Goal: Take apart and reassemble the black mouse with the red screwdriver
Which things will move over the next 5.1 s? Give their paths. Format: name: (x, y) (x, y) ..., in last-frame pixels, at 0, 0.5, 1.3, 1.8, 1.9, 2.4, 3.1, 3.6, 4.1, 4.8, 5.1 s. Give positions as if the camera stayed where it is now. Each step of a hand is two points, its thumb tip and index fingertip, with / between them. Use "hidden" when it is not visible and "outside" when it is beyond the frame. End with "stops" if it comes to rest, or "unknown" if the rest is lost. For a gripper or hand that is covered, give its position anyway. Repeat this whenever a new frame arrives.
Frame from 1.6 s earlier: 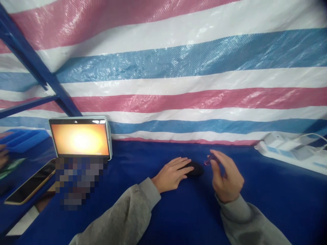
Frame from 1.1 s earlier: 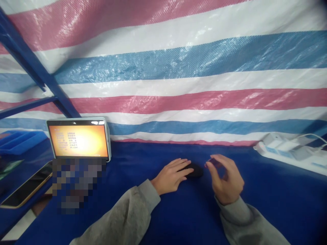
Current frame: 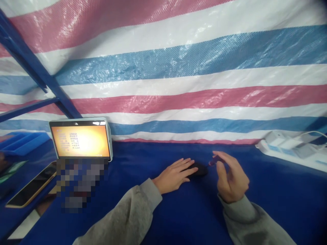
black computer mouse: (197, 170) (197, 172) (196, 170) (196, 171) (196, 171) (199, 171) (197, 171) (196, 169) (192, 165) (190, 167) (192, 169)
small red screwdriver: (212, 163) (211, 165) (212, 164) (211, 163) (212, 163) (214, 161) (213, 160) (213, 158) (208, 175) (201, 186) (201, 186)
left hand: (190, 180)/(198, 169) (188, 179)/(198, 172) (188, 178)/(197, 171) (187, 178)/(197, 171) (188, 178)/(197, 171) (190, 180)/(200, 171) (188, 178)/(198, 171) (188, 178)/(198, 170) (187, 174)/(192, 162) (181, 160)/(186, 159) (181, 164)/(184, 161)
right hand: (216, 163)/(216, 155) (216, 161)/(217, 154) (217, 162)/(216, 153) (216, 163)/(218, 152) (215, 162)/(218, 152) (218, 161)/(221, 148) (216, 161)/(218, 147) (213, 159)/(221, 143) (205, 167)/(204, 159) (194, 174)/(193, 159) (194, 176)/(193, 163)

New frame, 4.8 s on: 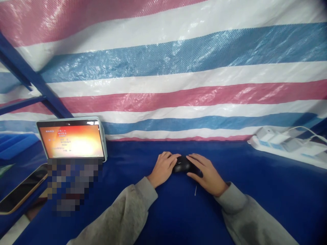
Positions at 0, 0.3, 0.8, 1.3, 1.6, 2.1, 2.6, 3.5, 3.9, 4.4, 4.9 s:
left hand: (176, 158)/(181, 156) (177, 162)/(179, 159) (178, 165)/(180, 162) (179, 164)/(181, 162) (178, 165)/(181, 162) (178, 165)/(181, 162) (177, 164)/(180, 162) (178, 165)/(182, 162) (183, 175)/(185, 160) (177, 161)/(178, 153) (183, 170)/(186, 160)
right hand: (189, 171)/(188, 157) (189, 173)/(188, 160) (190, 173)/(188, 160) (190, 173)/(188, 160) (189, 173)/(187, 160) (189, 172)/(187, 160) (190, 173)/(187, 160) (190, 173)/(188, 160) (189, 172)/(188, 159) (193, 167)/(190, 156) (200, 163)/(200, 161)

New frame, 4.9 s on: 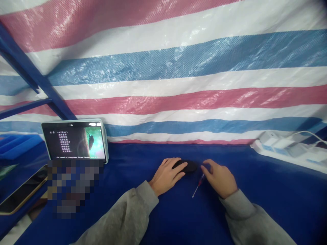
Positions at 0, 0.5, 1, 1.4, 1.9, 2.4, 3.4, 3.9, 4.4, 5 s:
black computer mouse: (186, 167) (187, 169) (188, 169) (190, 169) (190, 169) (190, 169) (193, 171) stops
small red screwdriver: (201, 180) (210, 151) (200, 161) (204, 161) (205, 159) (205, 160) (208, 160) stops
left hand: (184, 173)/(187, 164) (185, 175)/(189, 165) (187, 178)/(190, 167) (188, 178)/(191, 168) (188, 177)/(191, 168) (188, 177)/(191, 167) (187, 180)/(193, 168) stops
right hand: (202, 166)/(202, 165) (211, 149)/(218, 137) (202, 160)/(205, 148) (204, 160)/(209, 149) (206, 158)/(211, 144) (209, 158)/(211, 144) (210, 159)/(216, 146) (212, 159)/(217, 145) (211, 161)/(217, 147) (210, 161)/(215, 147)

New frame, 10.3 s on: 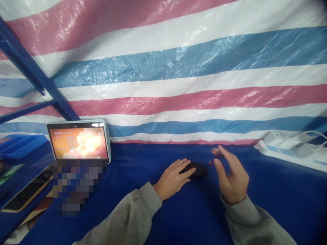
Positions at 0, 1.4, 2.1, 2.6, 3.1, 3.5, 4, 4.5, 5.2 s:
right hand: (216, 160)/(219, 148) (216, 160)/(219, 146) (216, 160)/(219, 147) (217, 160)/(219, 147) (217, 160)/(219, 146) (215, 160)/(218, 148) (215, 160)/(220, 146) (215, 158)/(223, 143) (218, 156)/(231, 144)

